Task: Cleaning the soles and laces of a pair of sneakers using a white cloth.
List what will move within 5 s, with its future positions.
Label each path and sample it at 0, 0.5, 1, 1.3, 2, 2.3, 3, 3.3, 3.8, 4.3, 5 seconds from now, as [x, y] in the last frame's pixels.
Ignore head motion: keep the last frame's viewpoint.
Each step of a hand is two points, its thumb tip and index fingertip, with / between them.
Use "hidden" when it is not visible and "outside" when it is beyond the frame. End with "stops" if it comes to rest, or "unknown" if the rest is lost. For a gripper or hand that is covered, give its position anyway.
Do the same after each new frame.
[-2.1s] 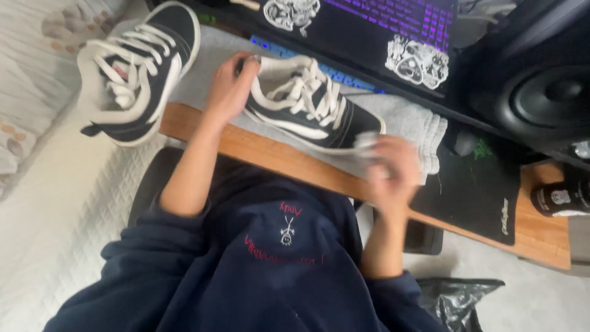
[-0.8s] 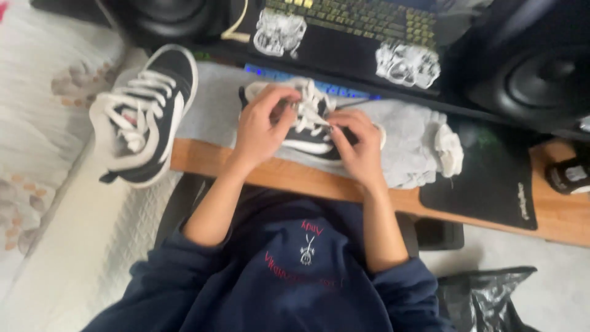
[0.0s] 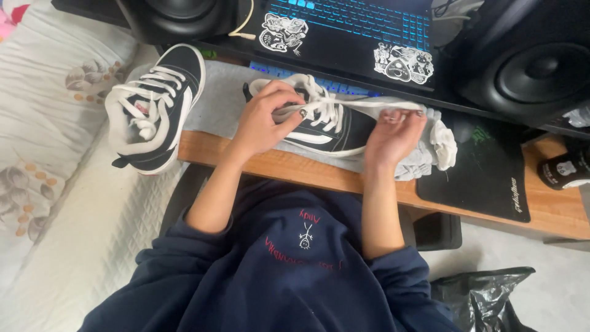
white shoelace: [332, 107] [324, 97] [316, 91] [309, 102] [310, 98] [302, 94] [313, 103] [317, 105] [322, 105] [315, 104] [327, 105]
left hand: [301, 113]/[304, 104] [306, 103]/[311, 100] [294, 60]/[295, 31] [305, 83]/[299, 96] [301, 99]/[301, 80] [266, 85]/[268, 52] [305, 96]/[305, 96] [304, 94]/[304, 93] [304, 91]/[302, 99] stops
right hand: [414, 111]/[412, 113] [334, 109]/[355, 76] [355, 80]/[350, 63] [312, 114]/[308, 101] [321, 122]/[321, 103] [307, 123]/[301, 108] [310, 122]/[319, 117] [331, 117]/[340, 125] [344, 106]/[352, 119] [307, 115]/[318, 123] [346, 100]/[341, 100]

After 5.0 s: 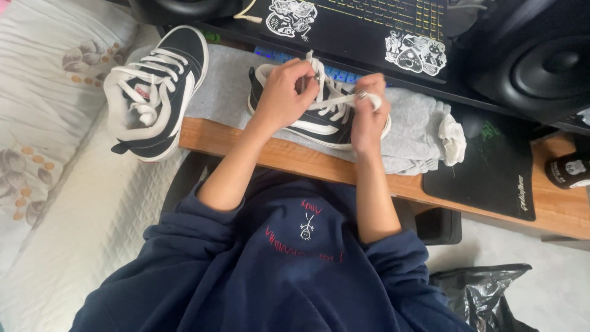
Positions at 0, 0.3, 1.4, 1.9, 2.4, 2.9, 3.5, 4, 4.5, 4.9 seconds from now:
white shoelace: [336, 98] [328, 101] [347, 98] [337, 99] [323, 85] [323, 87] [316, 87] [320, 84] [328, 86] [331, 83]
left hand: [313, 82]/[308, 92] [311, 81]/[306, 89] [310, 78]/[304, 92] [308, 77]/[316, 58] [306, 82]/[314, 70] [310, 85]/[309, 76] [283, 74]/[280, 73] [307, 68]/[318, 60] [308, 77]/[313, 70] [308, 77]/[312, 71]
right hand: [357, 93]/[352, 93] [315, 106]/[326, 119] [395, 97]/[382, 104] [433, 93]/[465, 91] [321, 83]/[323, 55] [329, 84]/[348, 80] [342, 80]/[341, 70] [327, 67]/[320, 75] [350, 68]/[346, 72] [350, 63]/[347, 71]

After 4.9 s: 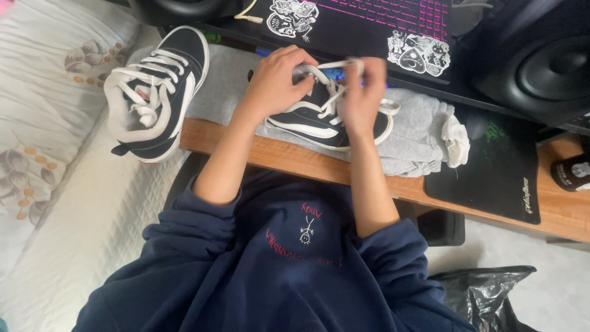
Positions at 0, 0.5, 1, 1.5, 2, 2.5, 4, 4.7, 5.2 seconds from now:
white shoelace: [334, 83] [330, 88] [328, 75] [331, 79] [336, 80] [330, 80] [338, 93] [335, 97] [331, 106]
left hand: [310, 77]/[314, 70] [311, 77]/[313, 72] [311, 79]/[313, 72] [313, 80]/[312, 70] [313, 81]/[314, 70] [320, 92]/[309, 68] [319, 90]/[299, 96] stops
right hand: [353, 63]/[350, 71] [331, 70]/[329, 73] [325, 70]/[328, 54] [326, 68]/[324, 63] [344, 62]/[350, 53] [324, 67]/[325, 80] [330, 110]/[330, 109] [327, 111]/[326, 112] [312, 122]/[321, 108]

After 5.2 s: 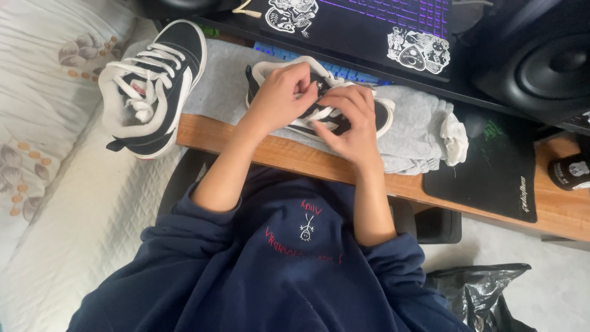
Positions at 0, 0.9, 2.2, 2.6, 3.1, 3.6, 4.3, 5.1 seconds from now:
white shoelace: [330, 103] [336, 109] [349, 105] [347, 122] [352, 113] [362, 108] [336, 94] [330, 99]
left hand: [314, 85]/[297, 94] [313, 84]/[298, 94] [313, 84]/[298, 94] [314, 84]/[298, 93] [313, 82]/[297, 92] [311, 88]/[302, 89] [306, 90]/[321, 72] [309, 88]/[317, 88]
right hand: [311, 118]/[320, 105] [320, 108]/[320, 108] [363, 102]/[357, 103] [314, 125]/[325, 100] [345, 110]/[344, 108] [423, 135]/[447, 106] [335, 89]/[333, 83] [335, 82]/[333, 74]

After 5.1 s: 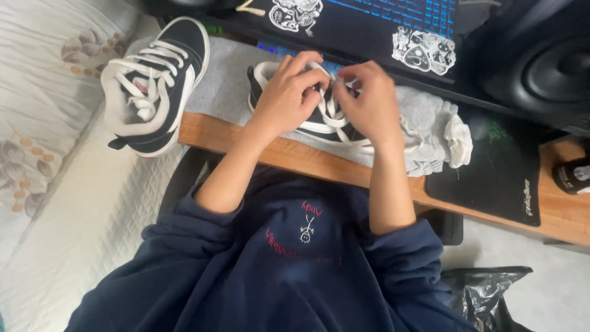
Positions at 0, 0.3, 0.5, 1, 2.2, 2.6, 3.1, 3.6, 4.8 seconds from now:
white shoelace: [334, 101] [331, 101] [330, 101] [333, 98] [331, 99] [333, 98] [344, 94] [346, 90] [341, 99]
left hand: [312, 89]/[321, 90] [309, 91]/[319, 86] [309, 91]/[326, 73] [309, 89]/[325, 75] [310, 90]/[313, 92] [310, 89]/[313, 92] [313, 88]/[313, 94] [310, 91]/[313, 96] [309, 91]/[316, 91]
right hand: [339, 84]/[336, 76] [341, 83]/[336, 84] [344, 80]/[342, 83] [338, 74]/[339, 76] [341, 78]/[325, 72] [340, 75]/[331, 72] [375, 65]/[371, 46] [410, 55]/[398, 54] [345, 119]/[337, 112]

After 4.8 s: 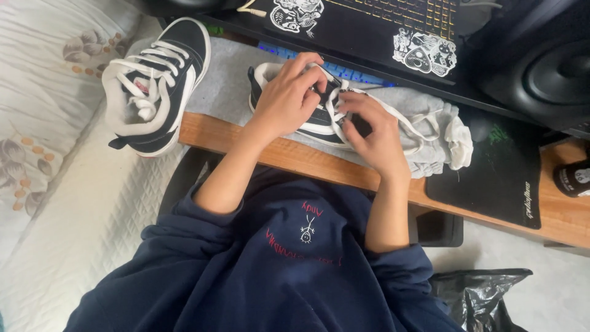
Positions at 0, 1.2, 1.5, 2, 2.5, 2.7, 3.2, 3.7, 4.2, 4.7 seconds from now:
white shoelace: [343, 100] [349, 110] [345, 109] [347, 114] [357, 113] [356, 115] [344, 111] [347, 113] [353, 112] [344, 113]
right hand: [347, 120]/[338, 112] [364, 111]/[361, 111] [343, 119]/[341, 120] [344, 128]/[347, 109] [374, 113]/[373, 112] [366, 125]/[361, 108] [341, 121]/[341, 121] [356, 121]/[359, 116] [367, 110]/[368, 111] [339, 121]/[341, 106]

